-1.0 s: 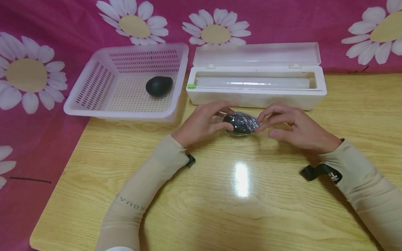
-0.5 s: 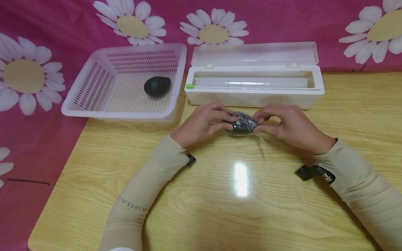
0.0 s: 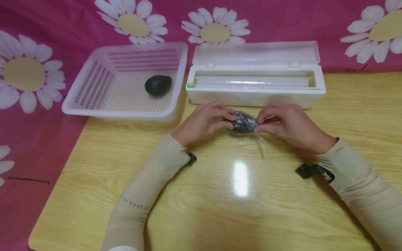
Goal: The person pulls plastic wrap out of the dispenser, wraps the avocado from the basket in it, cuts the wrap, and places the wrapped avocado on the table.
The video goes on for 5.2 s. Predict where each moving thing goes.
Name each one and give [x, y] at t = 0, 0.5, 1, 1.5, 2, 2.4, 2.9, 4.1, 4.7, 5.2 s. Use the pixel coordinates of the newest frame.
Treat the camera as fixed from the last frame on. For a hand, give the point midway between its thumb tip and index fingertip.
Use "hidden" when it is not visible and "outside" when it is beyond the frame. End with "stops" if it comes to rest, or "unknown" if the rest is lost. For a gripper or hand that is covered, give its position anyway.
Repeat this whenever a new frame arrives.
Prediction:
plastic-wrapped avocado: [242, 123] [242, 122] [242, 121] [242, 118] [242, 119] [243, 119] [245, 119] [246, 116] [243, 121] [242, 118]
left hand: [237, 124] [237, 121] [236, 118] [225, 109] [222, 120] [226, 127] [228, 128] [240, 113] [235, 119] [238, 118]
right hand: [257, 129] [257, 129] [247, 126] [246, 119] [246, 118] [246, 118] [247, 118] [249, 113] [247, 123] [245, 120]

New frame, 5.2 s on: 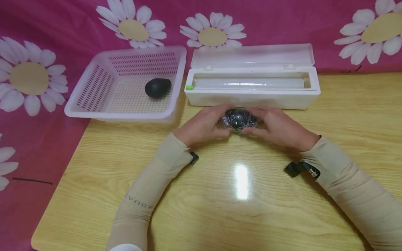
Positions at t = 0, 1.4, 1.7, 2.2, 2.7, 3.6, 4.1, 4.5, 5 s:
plastic-wrapped avocado: [239, 119] [237, 119] [237, 119] [239, 120] [240, 121] [261, 122] [292, 123] [320, 119] [354, 116]
left hand: [235, 119] [236, 119] [237, 120] [238, 122] [233, 120] [250, 121] [282, 123] [311, 119] [344, 116]
right hand: [242, 120] [255, 121] [256, 122] [248, 123] [247, 123] [268, 122] [302, 123] [333, 118] [369, 114]

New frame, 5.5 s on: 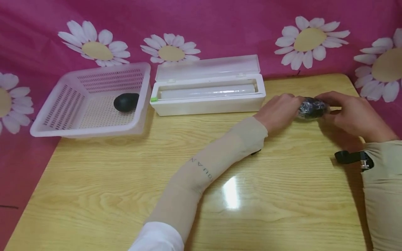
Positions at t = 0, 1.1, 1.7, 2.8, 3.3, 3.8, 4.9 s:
left hand: [297, 109] [264, 106] [210, 96] [188, 101] [188, 99] stops
right hand: [317, 107] [298, 106] [256, 95] [224, 97] [226, 98] [228, 94] [233, 91]

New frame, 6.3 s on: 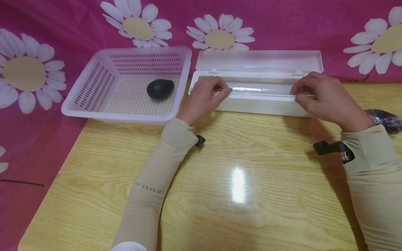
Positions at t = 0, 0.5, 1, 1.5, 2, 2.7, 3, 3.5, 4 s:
clear plastic wrap sheet: [261, 91] [261, 88] [262, 87] [260, 86] [261, 86] [259, 88] [257, 88] [257, 85] [260, 82]
left hand: [229, 92] [229, 92] [228, 88] [224, 84] [224, 83] [219, 93] [212, 92] [210, 80] [206, 73]
right hand: [293, 96] [294, 89] [297, 83] [299, 81] [304, 78] [307, 78] [308, 78] [311, 76] [317, 72]

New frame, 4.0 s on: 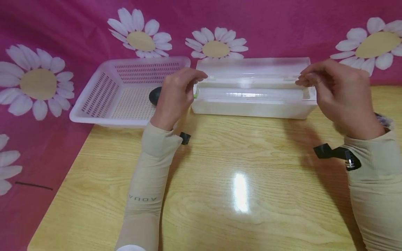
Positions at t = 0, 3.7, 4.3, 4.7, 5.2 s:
clear plastic wrap sheet: [252, 87] [252, 143] [250, 151] stops
left hand: [204, 80] [181, 167] [190, 188] [198, 193] [198, 192]
right hand: [304, 77] [330, 176] [303, 203] [290, 207] [285, 210]

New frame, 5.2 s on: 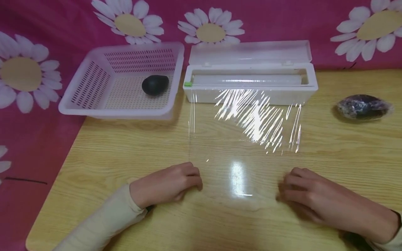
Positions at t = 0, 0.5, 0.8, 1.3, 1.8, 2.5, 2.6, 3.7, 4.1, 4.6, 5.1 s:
left hand: [194, 183] [194, 185] [194, 185] [199, 189] [205, 177] [205, 168] [207, 168] [211, 167] [206, 165] [203, 159] [193, 139]
right hand: [281, 198] [281, 200] [282, 200] [275, 198] [269, 167] [263, 170] [263, 171] [270, 164] stops

